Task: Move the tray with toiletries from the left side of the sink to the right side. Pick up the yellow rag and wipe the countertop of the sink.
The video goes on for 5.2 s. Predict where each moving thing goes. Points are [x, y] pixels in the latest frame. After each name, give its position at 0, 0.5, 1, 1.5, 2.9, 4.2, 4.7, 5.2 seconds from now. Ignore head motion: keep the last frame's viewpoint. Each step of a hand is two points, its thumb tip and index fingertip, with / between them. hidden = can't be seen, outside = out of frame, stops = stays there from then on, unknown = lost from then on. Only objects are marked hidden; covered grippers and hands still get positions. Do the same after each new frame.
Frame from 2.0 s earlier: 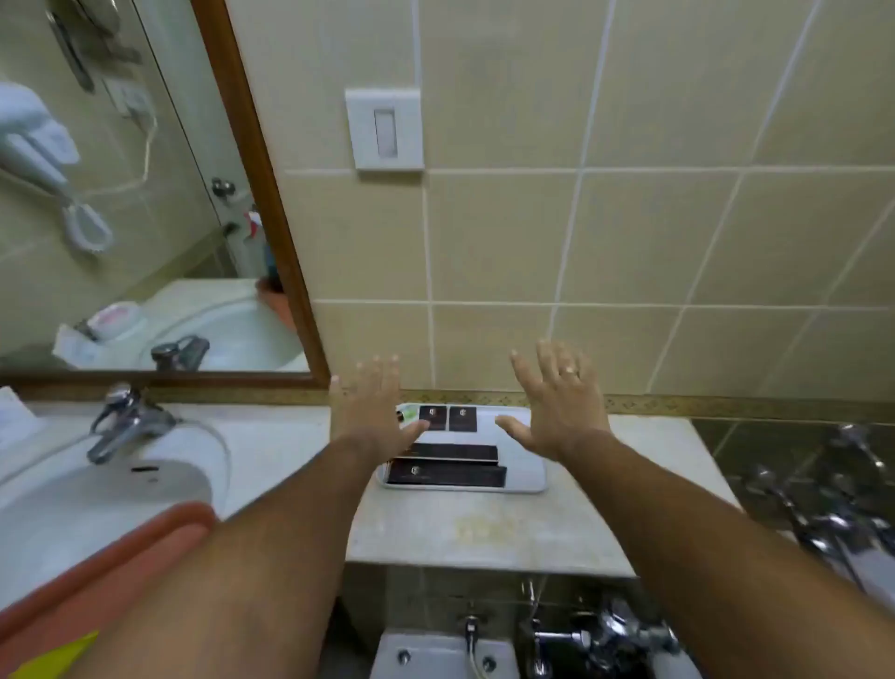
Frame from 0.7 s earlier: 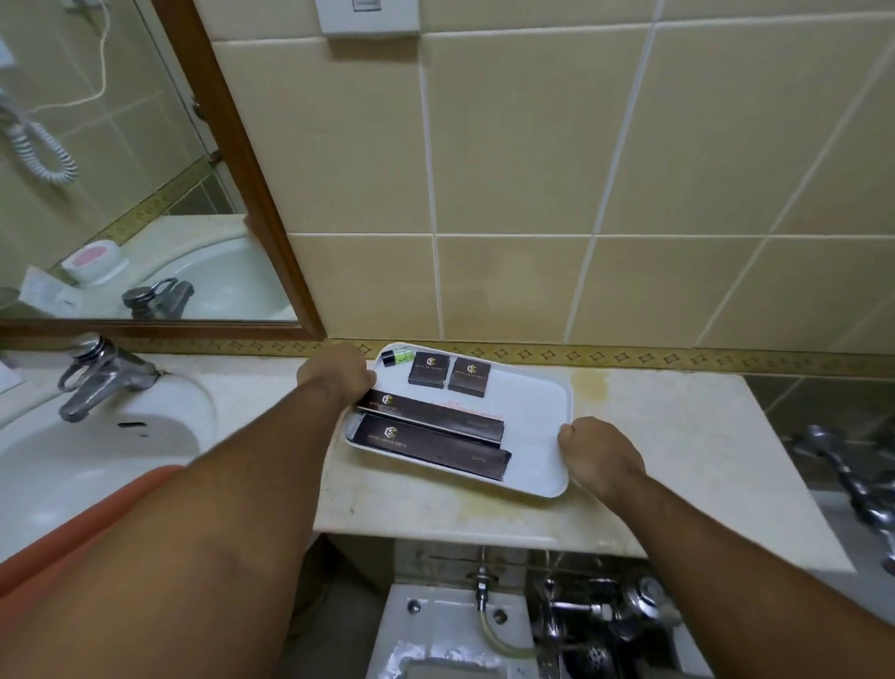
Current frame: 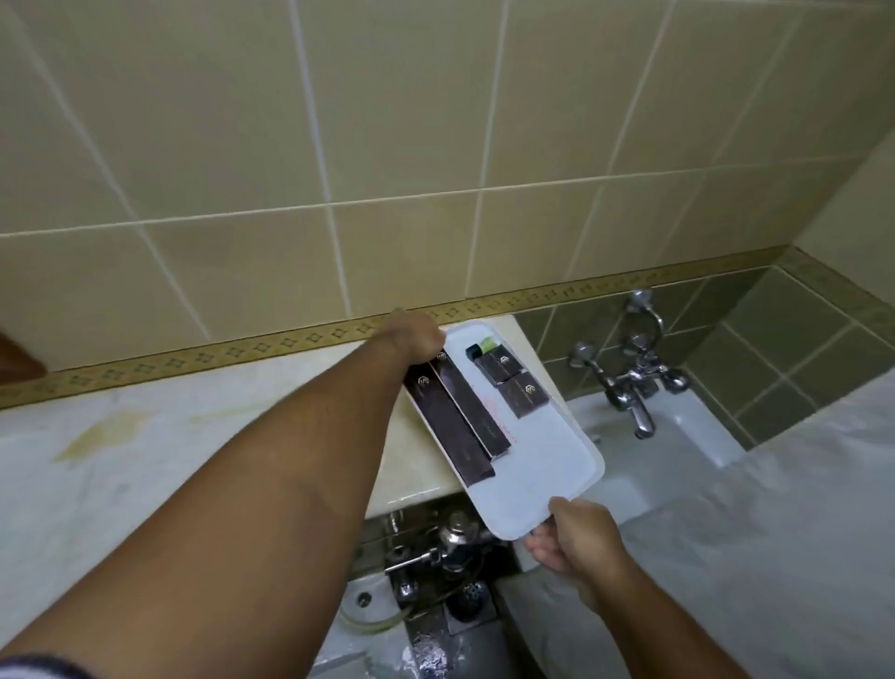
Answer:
white tray with toiletries: [503, 427] [514, 397] [520, 370] stops
yellow rag: outside outside outside outside [355, 415] [330, 435] [313, 422] [310, 425]
left hand: [436, 325]/[429, 340] [465, 315]/[459, 319] [278, 483]/[285, 447] outside [154, 452]/[121, 426] [80, 489]/[3, 470] stops
right hand: [555, 516]/[538, 523] [544, 466]/[529, 475] [438, 492]/[446, 514] outside [381, 408]/[403, 382] [301, 449]/[279, 429] [272, 421]/[261, 409] [291, 410]/[265, 382]

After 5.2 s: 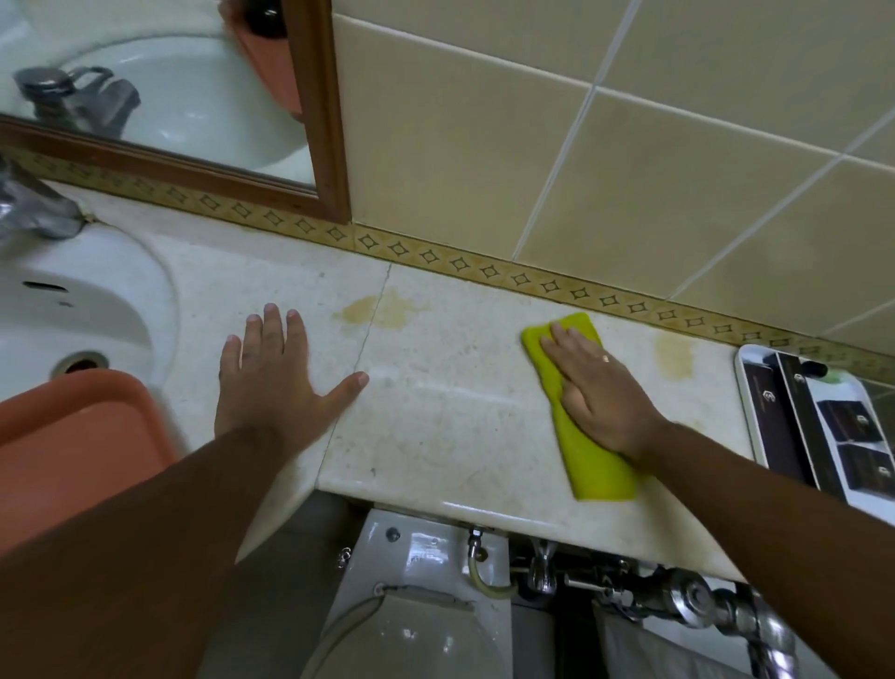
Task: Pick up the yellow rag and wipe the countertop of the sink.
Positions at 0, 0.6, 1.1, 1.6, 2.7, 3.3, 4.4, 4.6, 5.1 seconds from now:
yellow rag: [582, 407] [568, 381] [551, 415] [507, 456] [422, 445] [501, 432] [403, 349] [474, 462] [685, 534]
left hand: [356, 367]/[287, 309] [356, 368]/[289, 310] [357, 369]/[289, 310] [363, 371]/[294, 311] [279, 284]/[244, 246] [281, 286]/[248, 247] [281, 287]/[248, 249] [277, 284]/[243, 248] [473, 375]/[442, 314]
right hand: [567, 380]/[547, 332] [525, 361]/[510, 317] [506, 398]/[484, 349] [463, 458]/[430, 404] [375, 476]/[322, 451] [448, 438]/[411, 407] [339, 342]/[318, 295] [420, 473]/[380, 426] [657, 480]/[673, 431]

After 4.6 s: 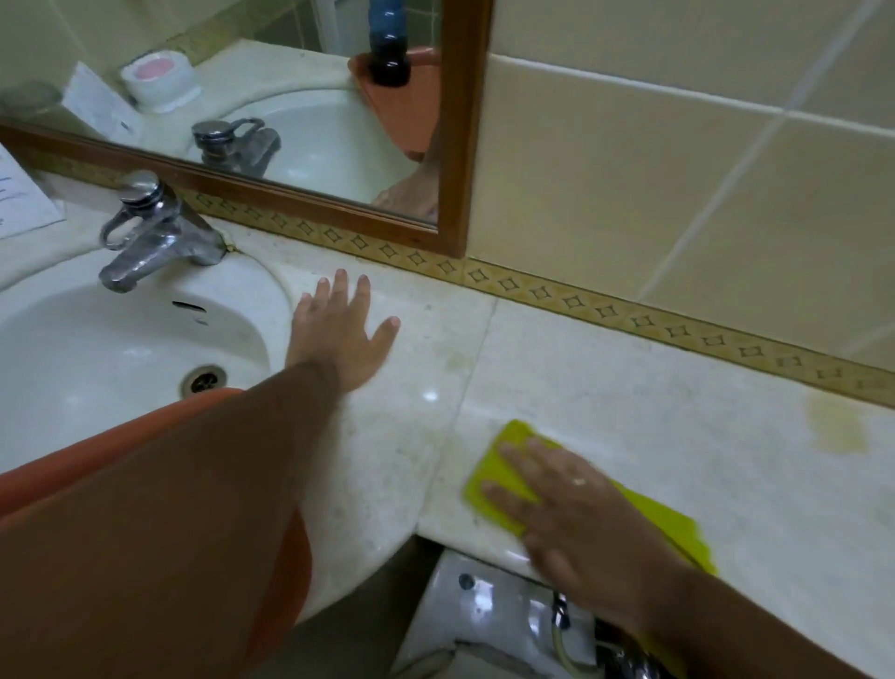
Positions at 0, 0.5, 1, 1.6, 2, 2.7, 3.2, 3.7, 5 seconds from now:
yellow rag: [594, 532] [817, 642] [712, 545] [790, 506] [767, 576] [746, 500] [714, 487] [648, 478] [428, 341]
left hand: [390, 316]/[360, 279] [595, 429]/[555, 357] [591, 427]/[552, 352] [597, 428]/[554, 351] [595, 426]/[554, 352] [598, 427]/[555, 351] [593, 423]/[558, 350] [647, 440]/[599, 408] [452, 402]/[426, 331]
right hand: [530, 535]/[488, 476] [839, 592]/[858, 529] [746, 495]/[749, 437] [866, 462]/outside [783, 522]/[781, 459] [709, 442]/[730, 395] [681, 460]/[677, 407] [826, 563]/[893, 604] [489, 403]/[497, 341]

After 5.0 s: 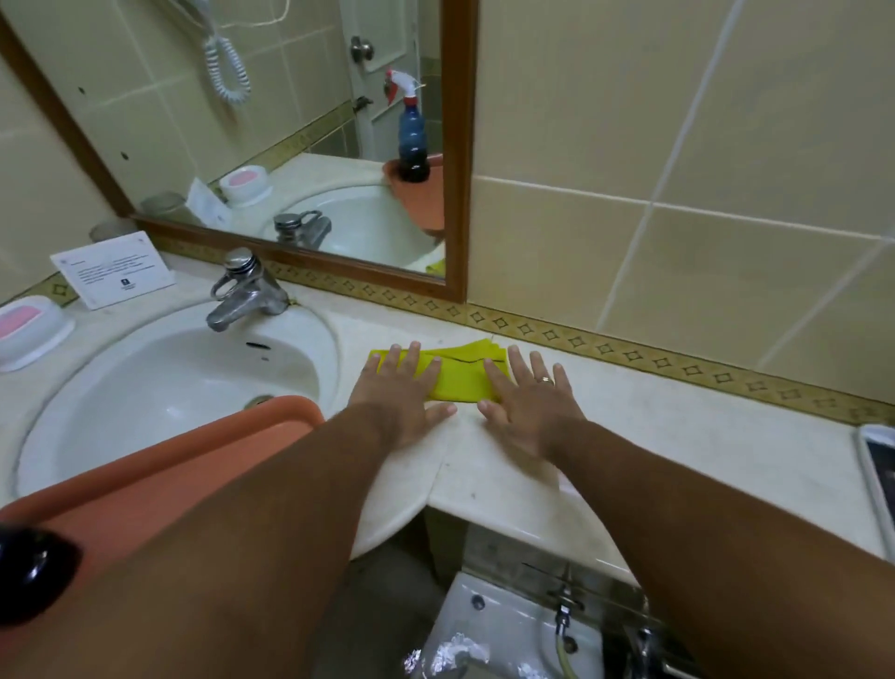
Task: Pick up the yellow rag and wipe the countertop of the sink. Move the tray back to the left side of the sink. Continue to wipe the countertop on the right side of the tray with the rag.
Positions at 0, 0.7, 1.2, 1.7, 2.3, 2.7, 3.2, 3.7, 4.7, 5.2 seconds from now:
white tray with toiletries: [881, 483] outside outside [870, 542] [632, 433] [627, 423] [611, 419] stops
yellow rag: [439, 371] [426, 369] [426, 369] [426, 369] [426, 369] [426, 369] [437, 377] [453, 357] outside outside
left hand: [453, 402]/[435, 353] outside/[856, 454] [851, 424]/[815, 429] [715, 433]/[686, 456] [518, 441]/[526, 470] [528, 430]/[534, 459] [410, 363]/[373, 371] [395, 349]/[389, 349] [825, 557]/[789, 490] [802, 557]/[775, 498]
right hand: [479, 401]/[487, 359] outside outside outside [788, 471]/[777, 491] [762, 455]/[758, 465] [469, 379]/[485, 339] [487, 349]/[501, 348] outside outside/[887, 470]

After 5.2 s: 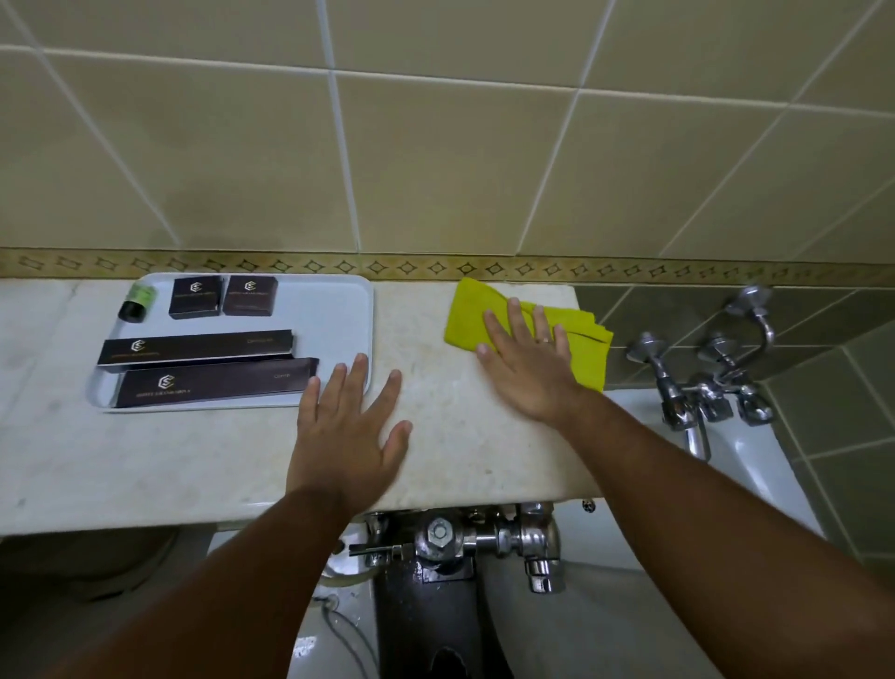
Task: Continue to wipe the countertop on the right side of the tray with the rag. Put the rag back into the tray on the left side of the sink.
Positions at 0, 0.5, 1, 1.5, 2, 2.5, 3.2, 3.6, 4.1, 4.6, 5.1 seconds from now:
yellow rag: [529, 333] [541, 317] [522, 342] [505, 338] [504, 338] [516, 316] [454, 456] [448, 449] [398, 441] outside outside
left hand: [399, 422]/[391, 373] [402, 424]/[391, 377] [401, 423]/[392, 374] [308, 406]/[275, 347] [312, 410]/[278, 347] [314, 410]/[277, 348] [313, 411]/[277, 345] [372, 443]/[313, 438] [290, 497]/[294, 478] outside outside
right hand: [481, 346]/[489, 314] [497, 322]/[504, 293] [471, 352]/[476, 318] [441, 382]/[446, 328] [479, 359]/[500, 335] [477, 324]/[482, 298] [404, 502]/[395, 446] [512, 481]/[553, 501] [450, 501]/[472, 474] outside outside

